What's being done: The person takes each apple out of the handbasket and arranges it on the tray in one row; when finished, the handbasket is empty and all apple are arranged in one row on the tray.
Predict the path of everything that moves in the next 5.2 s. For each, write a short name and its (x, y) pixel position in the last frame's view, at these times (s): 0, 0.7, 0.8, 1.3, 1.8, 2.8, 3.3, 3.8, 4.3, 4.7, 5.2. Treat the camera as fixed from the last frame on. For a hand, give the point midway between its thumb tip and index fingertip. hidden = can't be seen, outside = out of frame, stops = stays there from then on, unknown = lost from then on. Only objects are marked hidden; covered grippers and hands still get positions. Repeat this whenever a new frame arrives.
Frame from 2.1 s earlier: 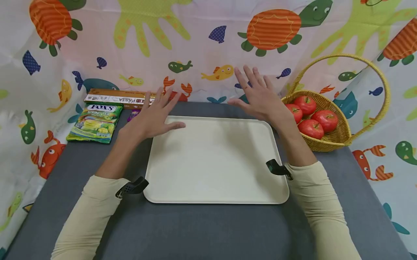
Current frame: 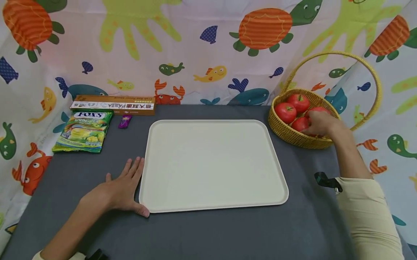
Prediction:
red apple: (302, 126) (310, 122) (310, 121) (311, 118) (292, 107) (224, 96) (180, 113) (162, 123) stops
right hand: (304, 129) (307, 122) (308, 120) (309, 117) (290, 106) (224, 98) (178, 116) (162, 126) (158, 125) (159, 124) (158, 122)

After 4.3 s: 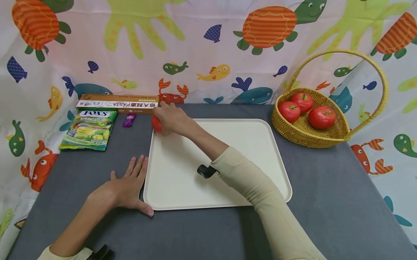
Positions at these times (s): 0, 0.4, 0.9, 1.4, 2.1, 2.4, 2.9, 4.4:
right hand: (162, 124) (162, 123) (162, 120) (168, 114) (189, 100) (204, 97) (243, 87) (285, 110)

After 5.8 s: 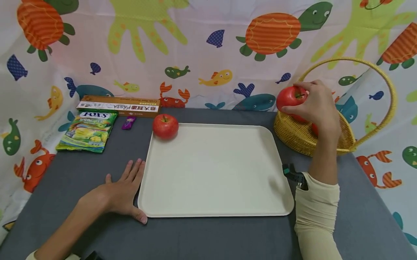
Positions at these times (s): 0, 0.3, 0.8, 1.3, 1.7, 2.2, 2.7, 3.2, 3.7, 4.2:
red apple: (291, 101) (272, 97) (229, 107) (206, 122) (203, 127) stops
right hand: (288, 95) (268, 94) (226, 106) (205, 121) (202, 128) (202, 127) (210, 119) (220, 113) (234, 108) (261, 97)

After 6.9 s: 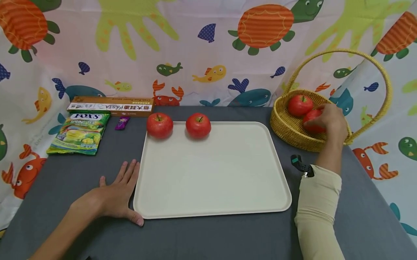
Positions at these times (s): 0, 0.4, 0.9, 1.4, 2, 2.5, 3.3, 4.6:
red apple: (315, 121) (319, 116) (324, 107) (324, 100) (311, 99) (293, 101) (274, 102) (241, 120)
right hand: (312, 115) (317, 109) (323, 103) (322, 95) (308, 93) (289, 97) (269, 102) (239, 119)

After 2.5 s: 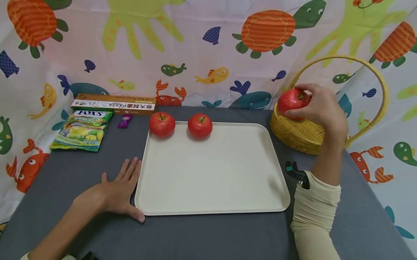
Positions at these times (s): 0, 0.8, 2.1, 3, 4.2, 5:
red apple: (294, 104) (275, 105) (242, 121) (235, 126) stops
right hand: (289, 100) (270, 104) (240, 120) (233, 126) (237, 123) (265, 108)

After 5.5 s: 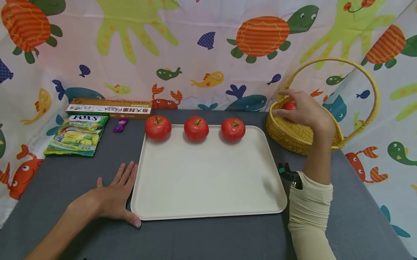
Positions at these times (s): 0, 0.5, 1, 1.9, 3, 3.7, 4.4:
red apple: (292, 108) (292, 108) (292, 110) (292, 113) (298, 109) (276, 112) hidden
right hand: (275, 103) (291, 97) (289, 110) (291, 110) (295, 105) (271, 110) unknown

